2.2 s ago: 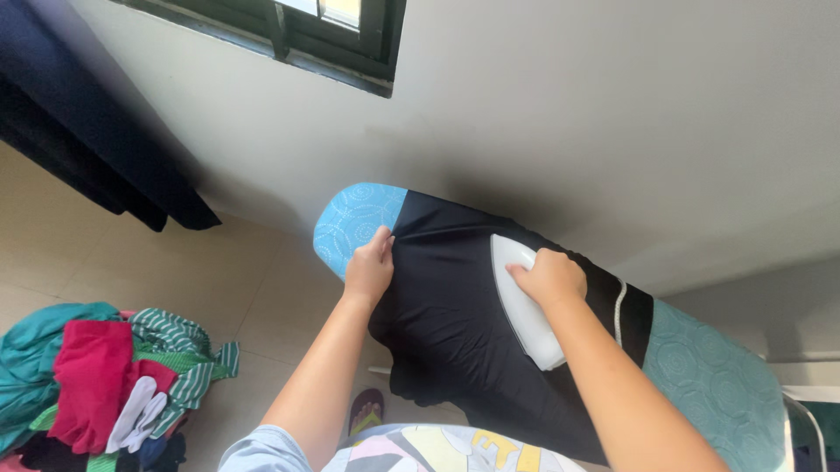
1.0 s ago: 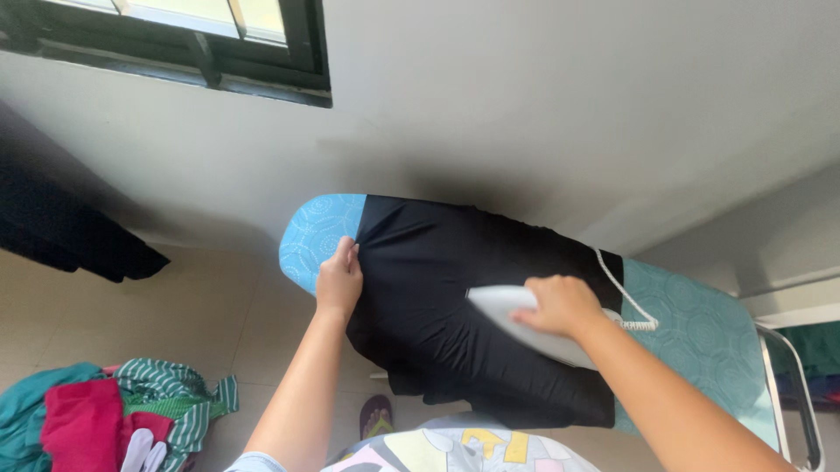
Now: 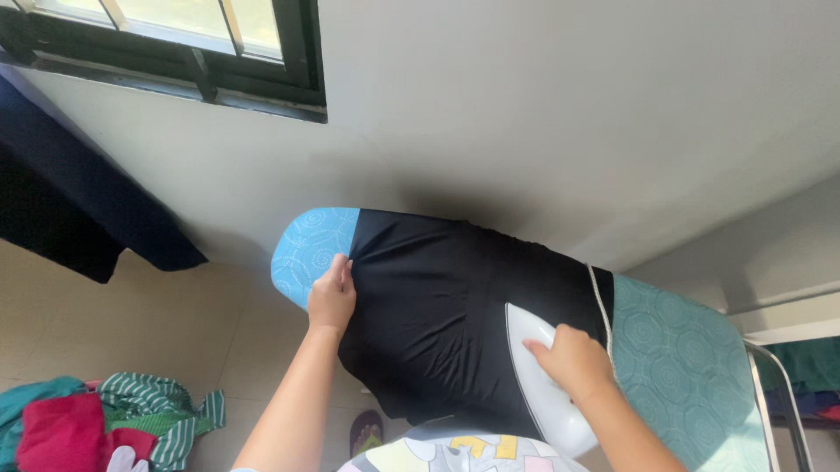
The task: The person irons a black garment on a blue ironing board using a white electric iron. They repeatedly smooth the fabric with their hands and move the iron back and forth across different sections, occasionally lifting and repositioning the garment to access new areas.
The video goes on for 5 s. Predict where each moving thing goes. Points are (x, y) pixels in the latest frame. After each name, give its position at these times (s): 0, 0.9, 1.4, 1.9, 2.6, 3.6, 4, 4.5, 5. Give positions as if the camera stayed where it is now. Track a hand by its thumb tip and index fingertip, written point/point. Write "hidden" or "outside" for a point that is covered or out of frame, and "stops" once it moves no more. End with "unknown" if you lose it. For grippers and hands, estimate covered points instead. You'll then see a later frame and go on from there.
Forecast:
white electric iron: (549, 380) (582, 341) (605, 346) (616, 374) (469, 378) (532, 407) (506, 362) (540, 399) (517, 339)
left hand: (349, 265)/(347, 264) (350, 265)/(348, 265) (350, 266)/(348, 265) (349, 265)/(343, 268) (342, 267)/(338, 267) (342, 263)/(337, 265) (343, 262)/(340, 266) (439, 314)/(437, 285) (446, 331)/(438, 292)
right hand: (527, 341)/(556, 344) (570, 295)/(596, 309) (595, 302)/(620, 319) (587, 348)/(618, 353) (441, 366)/(468, 350) (512, 393)/(540, 379) (483, 339)/(509, 330) (514, 371)/(542, 365) (493, 307)/(520, 302)

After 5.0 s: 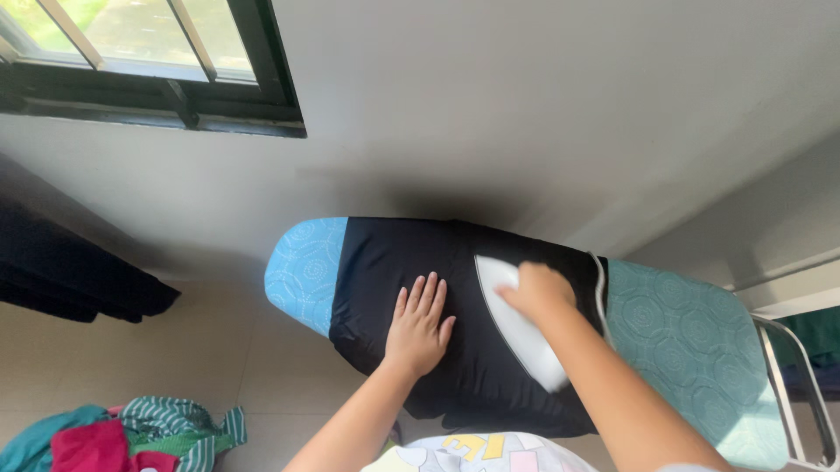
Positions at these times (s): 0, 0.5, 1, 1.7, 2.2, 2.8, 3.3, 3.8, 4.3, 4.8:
white electric iron: (522, 321) (529, 312) (573, 320) (588, 360) (593, 334) (606, 347) (570, 366) (589, 364) (598, 365) (480, 339)
left hand: (452, 319)/(441, 281) (451, 317)/(441, 279) (450, 313)/(440, 276) (447, 318)/(440, 280) (446, 317)/(439, 279) (393, 298)/(398, 289) (357, 266)/(339, 273) (369, 189)/(362, 188) (357, 315)/(348, 329) (327, 320)/(331, 330)
right hand: (497, 291)/(523, 284) (505, 279)/(531, 279) (551, 281)/(578, 296) (571, 315)/(599, 329) (578, 289)/(598, 308) (585, 306)/(613, 312) (538, 343)/(570, 336) (563, 336)/(599, 346) (573, 339)/(607, 352) (444, 334)/(466, 311)

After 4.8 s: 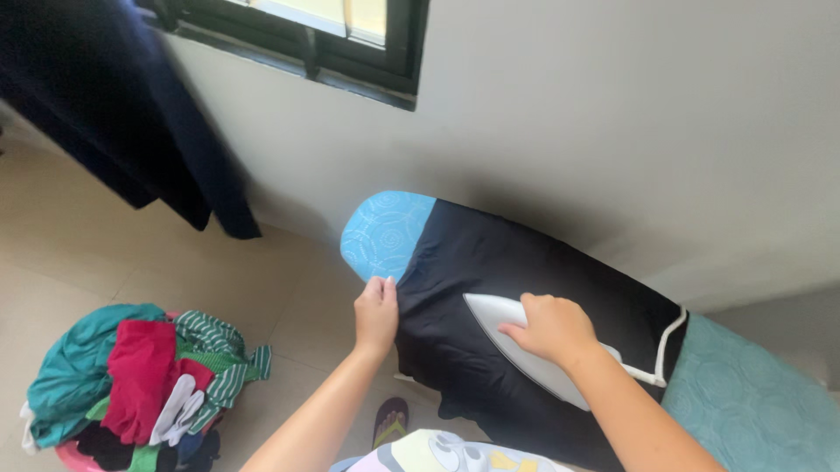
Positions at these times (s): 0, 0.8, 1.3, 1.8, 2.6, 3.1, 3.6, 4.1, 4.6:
white electric iron: (535, 347) (455, 294) (458, 303) (528, 368) (543, 318) (551, 334) (563, 377) (598, 431) (584, 428)
left hand: (389, 279)/(389, 291) (386, 282)/(383, 288) (386, 285)/(382, 290) (407, 281)/(399, 269) (455, 284)/(451, 246) (455, 284)/(450, 246) (453, 285)/(447, 247) (453, 283)/(445, 245) (452, 286)/(440, 250)
right hand: (500, 330)/(527, 315) (422, 275)/(446, 262) (425, 280)/(452, 266) (502, 344)/(533, 335) (524, 283)/(554, 287) (533, 302)/(562, 303) (539, 346)/(567, 341) (573, 397)/(608, 397) (563, 387)/(594, 388)

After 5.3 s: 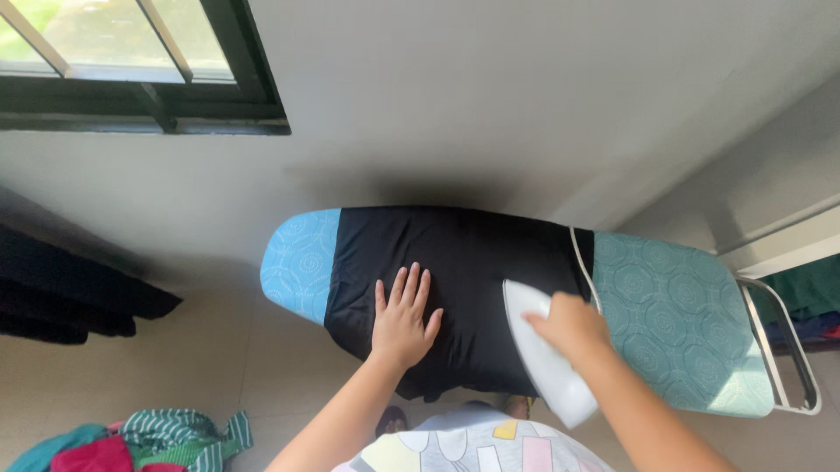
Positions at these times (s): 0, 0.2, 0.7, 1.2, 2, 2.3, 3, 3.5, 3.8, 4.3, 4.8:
white electric iron: (549, 351) (549, 286) (631, 382) (764, 380) (793, 370) stops
black garment: (457, 299) (457, 299) (457, 299) (457, 299) (445, 300) (457, 303) (466, 316) (468, 299) (475, 313) (468, 307) (477, 314)
left hand: (438, 313)/(423, 272) (438, 312)/(426, 272) (437, 307)/(425, 273) (402, 304)/(398, 278) (330, 276)/(328, 276) (337, 258)/(343, 257) (301, 427)/(299, 417) (362, 233)/(349, 237) (304, 281)/(317, 272) (331, 319)/(323, 313) (386, 260)/(393, 244)
right hand: (525, 317)/(554, 314) (527, 247)/(552, 260) (593, 359)/(612, 346) (793, 389)/(776, 386) (661, 322)/(655, 316) (549, 265)/(546, 271) unknown

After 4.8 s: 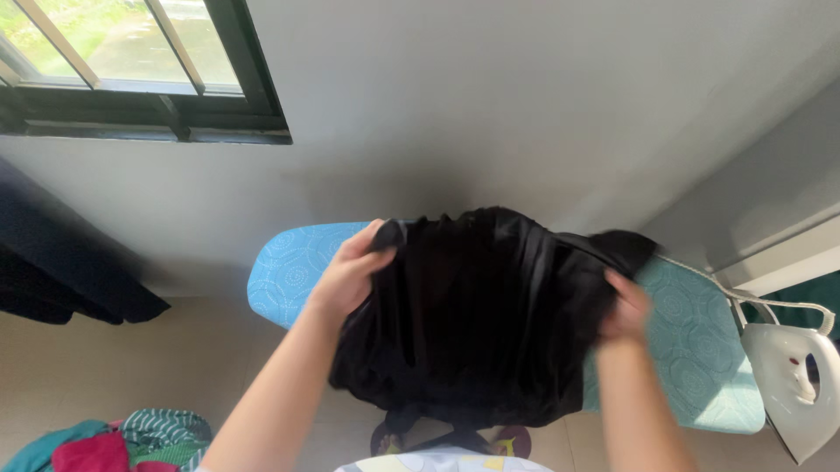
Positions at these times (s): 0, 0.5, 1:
black garment: (472, 317) (450, 338) (432, 346)
left hand: (385, 264)/(392, 249) (370, 378)/(381, 366) (383, 379)/(377, 360)
right hand: (600, 269)/(587, 259) (560, 404)/(544, 372) (442, 342)/(445, 342)

